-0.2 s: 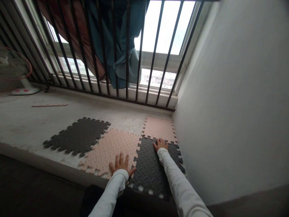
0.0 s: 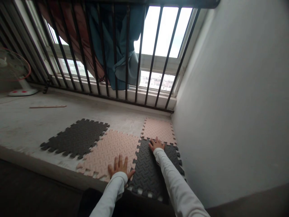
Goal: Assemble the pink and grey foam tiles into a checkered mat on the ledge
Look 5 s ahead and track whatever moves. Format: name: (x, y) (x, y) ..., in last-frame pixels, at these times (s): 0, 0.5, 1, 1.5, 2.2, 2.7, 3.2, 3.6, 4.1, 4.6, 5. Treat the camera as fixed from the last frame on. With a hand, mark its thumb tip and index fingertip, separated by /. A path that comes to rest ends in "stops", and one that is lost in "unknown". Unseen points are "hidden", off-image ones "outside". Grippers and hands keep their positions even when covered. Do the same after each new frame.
grey foam tile: (77, 137) (77, 137) (77, 137) (77, 137) (81, 134) (116, 119) (124, 117) (130, 124) stops
right hand: (150, 143)/(152, 138) (144, 140)/(146, 136) (164, 144)/(171, 141) (161, 145)/(165, 140) stops

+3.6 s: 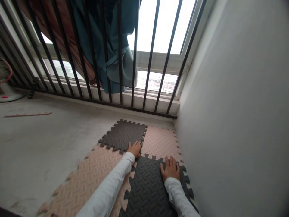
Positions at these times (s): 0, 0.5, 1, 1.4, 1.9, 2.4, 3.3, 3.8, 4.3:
left hand: (138, 152)/(142, 146) (138, 150)/(142, 144) (137, 149)/(141, 146) (140, 149)/(141, 141) (132, 151)/(127, 143) (123, 152)/(120, 144) (111, 151)/(107, 143) (116, 170)/(116, 156) (117, 169)/(117, 156)
right hand: (162, 164)/(167, 157) (162, 164)/(167, 157) (163, 164)/(167, 156) (163, 164)/(167, 157) (163, 164)/(167, 156) (163, 164)/(167, 157) (163, 164)/(167, 156) (163, 164)/(167, 157) (141, 138)/(143, 131)

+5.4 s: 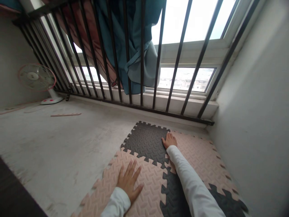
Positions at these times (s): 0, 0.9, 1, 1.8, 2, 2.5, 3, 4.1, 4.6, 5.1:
pink foam tile: (126, 187) (126, 187) (126, 187) (126, 187) (126, 187) (126, 187) (128, 193) (129, 181) stops
left hand: (141, 184)/(141, 167) (142, 184)/(141, 167) (142, 183)/(141, 166) outside/(141, 204) outside outside outside outside outside outside

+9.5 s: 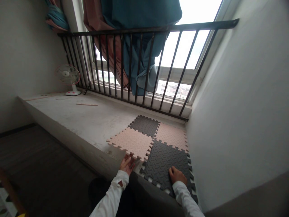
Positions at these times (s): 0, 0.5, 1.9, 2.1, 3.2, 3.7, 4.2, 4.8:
left hand: (130, 157)/(127, 154) (136, 155)/(133, 159) unknown

